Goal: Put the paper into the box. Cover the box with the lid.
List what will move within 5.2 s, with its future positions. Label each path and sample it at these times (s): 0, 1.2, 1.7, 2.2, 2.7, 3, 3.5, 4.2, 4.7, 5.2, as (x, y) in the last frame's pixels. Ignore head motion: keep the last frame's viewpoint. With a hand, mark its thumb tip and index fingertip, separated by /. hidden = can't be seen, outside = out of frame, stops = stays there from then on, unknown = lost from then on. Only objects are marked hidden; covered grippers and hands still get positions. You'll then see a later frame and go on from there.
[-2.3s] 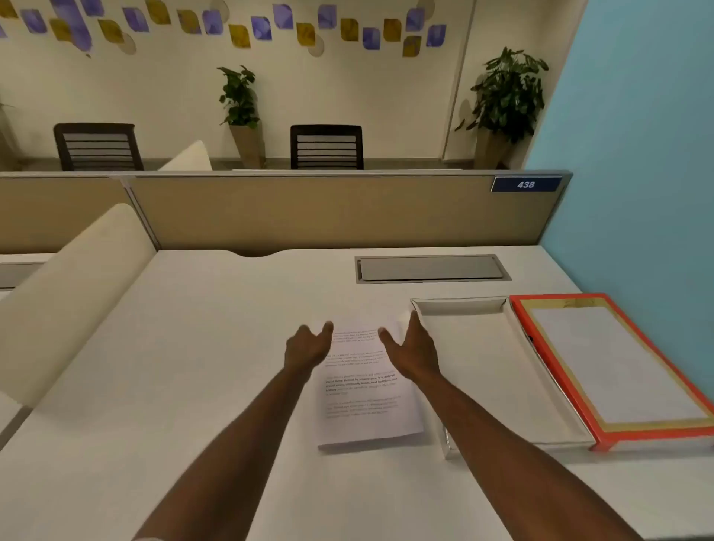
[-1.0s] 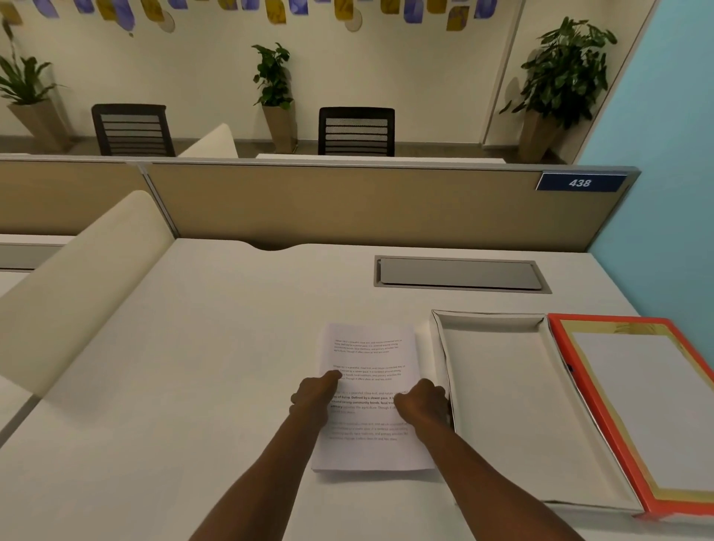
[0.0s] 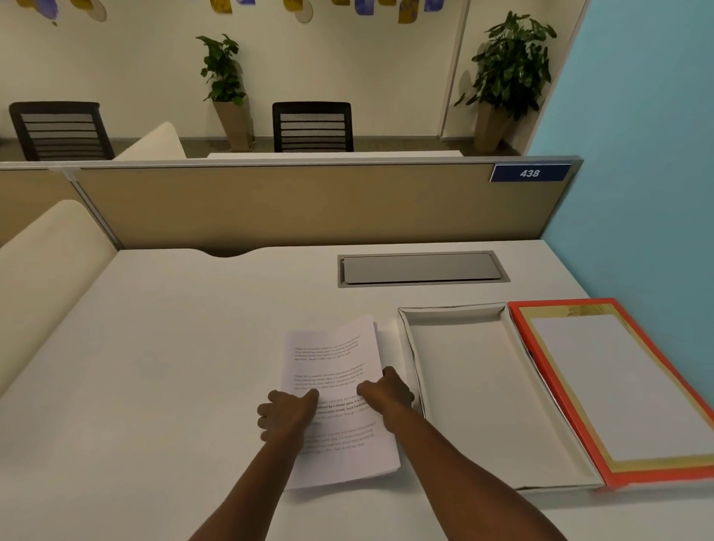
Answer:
stack of printed white paper: (337, 399) (334, 393) (379, 372) (472, 375) (487, 393) stops
left hand: (316, 392)/(279, 403) (297, 378)/(287, 409) (322, 341)/(350, 359) (429, 352)/(429, 350) (456, 365)/(450, 366) (466, 369)/(436, 364) (465, 372)/(450, 369) (476, 370)/(434, 365) (476, 373)/(430, 359) (493, 401)/(451, 366)
right hand: (357, 389)/(372, 380) (353, 370)/(353, 361) (416, 352)/(406, 338) (523, 356)/(510, 354) (525, 373)/(518, 378) (513, 362)/(521, 369) (516, 365)/(533, 377) (507, 377)/(523, 373) (505, 385)/(529, 367) (490, 397)/(500, 380)

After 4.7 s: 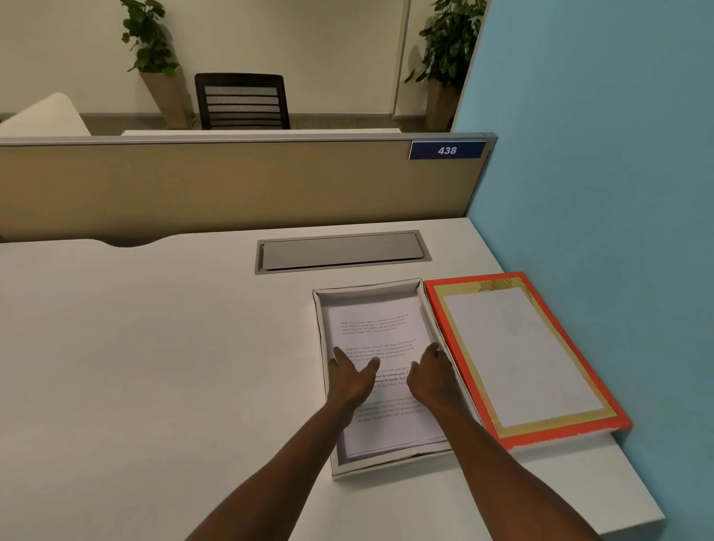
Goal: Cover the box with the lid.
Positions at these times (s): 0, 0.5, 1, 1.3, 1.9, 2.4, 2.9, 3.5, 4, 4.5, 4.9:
orange-edged box lid with white top: (518, 354) (518, 354) (518, 354) (518, 354) (518, 354) (518, 354) (519, 355) (525, 352) (516, 339) (445, 343) (400, 360)
left hand: (378, 355)/(339, 344) (393, 381)/(357, 349) (391, 401)/(366, 362) (400, 399)/(379, 360) (480, 400)/(464, 367) (500, 345)/(463, 325) (505, 331)/(457, 317) (485, 314)/(459, 302) (468, 304)/(450, 289) (381, 314)/(363, 295) (337, 335)/(320, 320)
right hand: (411, 364)/(436, 344) (394, 377)/(407, 359) (394, 390)/(407, 371) (430, 377)/(437, 364) (551, 392)/(584, 388) (551, 350)/(583, 334) (528, 357)/(565, 334) (533, 348)/(563, 336) (555, 336)/(574, 332) (499, 348)/(501, 332) (453, 363)/(462, 348)

